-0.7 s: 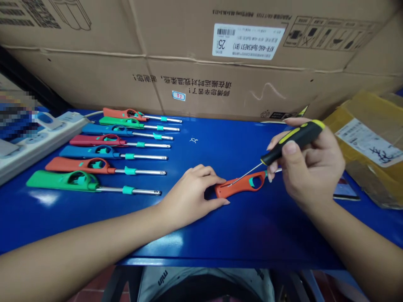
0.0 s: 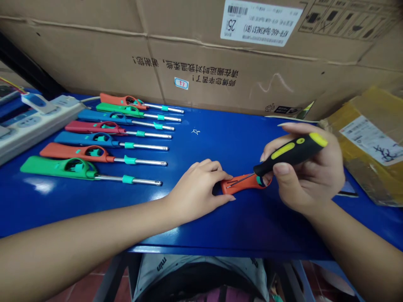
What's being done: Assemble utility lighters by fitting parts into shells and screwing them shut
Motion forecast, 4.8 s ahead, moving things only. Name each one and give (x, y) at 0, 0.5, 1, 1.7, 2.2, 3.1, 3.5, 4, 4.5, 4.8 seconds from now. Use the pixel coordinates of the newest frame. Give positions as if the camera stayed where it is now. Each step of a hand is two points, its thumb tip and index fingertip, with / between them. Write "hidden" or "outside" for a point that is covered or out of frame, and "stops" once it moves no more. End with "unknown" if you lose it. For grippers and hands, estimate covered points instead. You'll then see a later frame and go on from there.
orange utility lighter: (251, 182) (252, 182) (252, 182) (252, 182) (251, 182) (252, 182) (252, 182) (252, 182) (246, 184) (259, 179)
black and yellow screwdriver: (279, 158) (277, 159) (278, 158) (277, 158) (273, 160) (277, 158) (276, 160) (276, 160) (265, 163) (244, 152)
right hand: (274, 164)/(287, 130) (268, 168)/(284, 131) (270, 168)/(284, 132) (270, 165)/(284, 130) (265, 169)/(278, 135) (272, 162)/(284, 136) (270, 167)/(286, 138) (270, 168)/(280, 141) (246, 176)/(271, 128) (238, 166)/(226, 131)

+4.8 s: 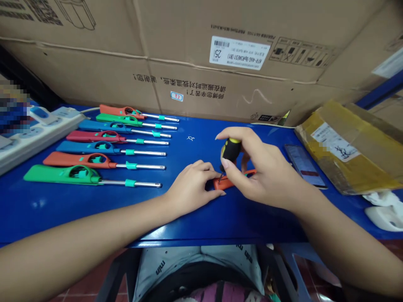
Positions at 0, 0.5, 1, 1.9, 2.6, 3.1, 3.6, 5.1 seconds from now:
orange utility lighter: (246, 177) (240, 178) (237, 180) (239, 179) stops
black and yellow screwdriver: (229, 154) (245, 156) (241, 159) (245, 159) (247, 159) (246, 159) stops
right hand: (226, 165)/(215, 139) (227, 160)/(235, 144) (230, 169)/(225, 136) (236, 162)/(237, 152) (242, 158)/(239, 150) (245, 164)/(238, 144) (244, 163)/(233, 126) (236, 163)/(229, 135)

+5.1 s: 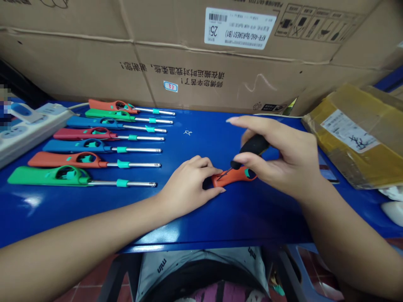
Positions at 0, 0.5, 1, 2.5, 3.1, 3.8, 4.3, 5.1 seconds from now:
right hand: (237, 158)/(227, 124) (246, 156)/(233, 106) (233, 168)/(227, 145) (245, 161)/(222, 136) (227, 167)/(226, 140) (234, 162)/(225, 135) (237, 165)/(234, 126) (242, 163)/(225, 126)

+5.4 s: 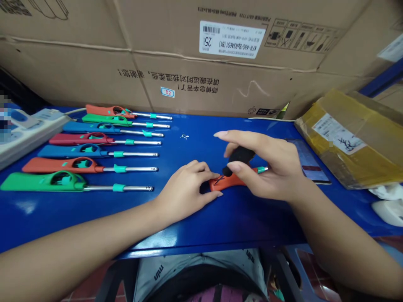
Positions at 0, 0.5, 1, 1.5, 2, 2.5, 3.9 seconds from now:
black and yellow screwdriver: (237, 159) (231, 157) (225, 167) (221, 171) (220, 169) (224, 163) (194, 128)
left hand: (220, 193)/(220, 178) (221, 191)/(219, 182) (220, 190)/(217, 185) (219, 190)/(220, 182) (219, 190)/(217, 185) (217, 191)/(214, 188) (213, 194)/(212, 181)
right hand: (232, 165)/(217, 139) (234, 169)/(217, 125) (222, 178)/(208, 153) (224, 179)/(204, 160) (224, 177)/(203, 157) (224, 176)/(208, 148) (196, 126)/(197, 121)

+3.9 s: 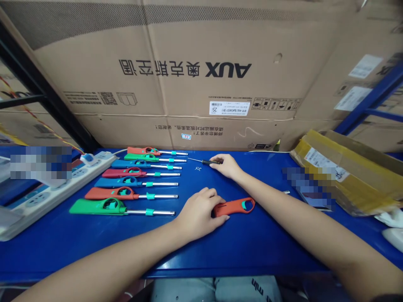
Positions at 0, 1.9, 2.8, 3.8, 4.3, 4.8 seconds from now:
orange utility lighter: (241, 206) hidden (239, 154) stops
green lighter body shell: (99, 207) (97, 209) (206, 206) (222, 205) (226, 211) (226, 209)
green lighter cover shell: (99, 205) (98, 206) (207, 204) (222, 200) (224, 194) (225, 190)
metal nozzle tube with wires: (150, 212) (157, 210) (242, 208) (250, 204) (263, 213) (272, 213)
teal trigger piece: hidden hidden hidden (229, 202) (235, 208) (234, 208)
left hand: (226, 217)/(224, 206) (156, 210)/(162, 211) (218, 221)/(227, 202) (216, 212)/(221, 196) (218, 200)/(221, 191) (218, 211)/(218, 199)

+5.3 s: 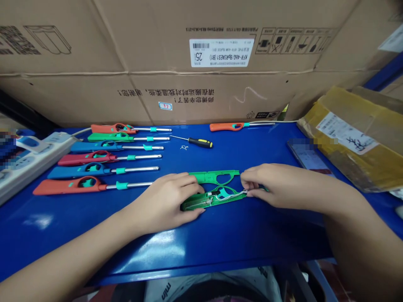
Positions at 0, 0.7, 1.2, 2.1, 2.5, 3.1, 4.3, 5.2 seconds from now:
green lighter cover shell: (210, 177) (210, 177) (210, 177) (210, 177) (210, 177) (210, 177) (210, 177) (200, 170)
metal nozzle tube with wires: (255, 190) (258, 180) (246, 183) (234, 185) hidden hidden hidden (231, 186)
translucent fuel tank: (196, 201) (198, 204) (201, 202) (198, 188) (198, 189) (200, 189) (197, 187) hidden
teal trigger piece: (224, 194) (228, 179) (227, 179) (235, 184) (230, 183) (223, 181) (214, 181) (211, 197)
left hand: (203, 208)/(204, 197) (204, 213)/(207, 198) (205, 204)/(204, 200) (201, 190)/(208, 182) (204, 193)/(209, 187) (209, 197)/(212, 187) (210, 195)/(210, 182) (207, 198)/(212, 193)
right hand: (253, 191)/(256, 197) (253, 181)/(256, 183) (234, 185)/(242, 188) (229, 190)/(235, 186) (228, 187)/(230, 188) (220, 187)/(213, 185) (224, 186)/(228, 187) (225, 173)/(223, 170)

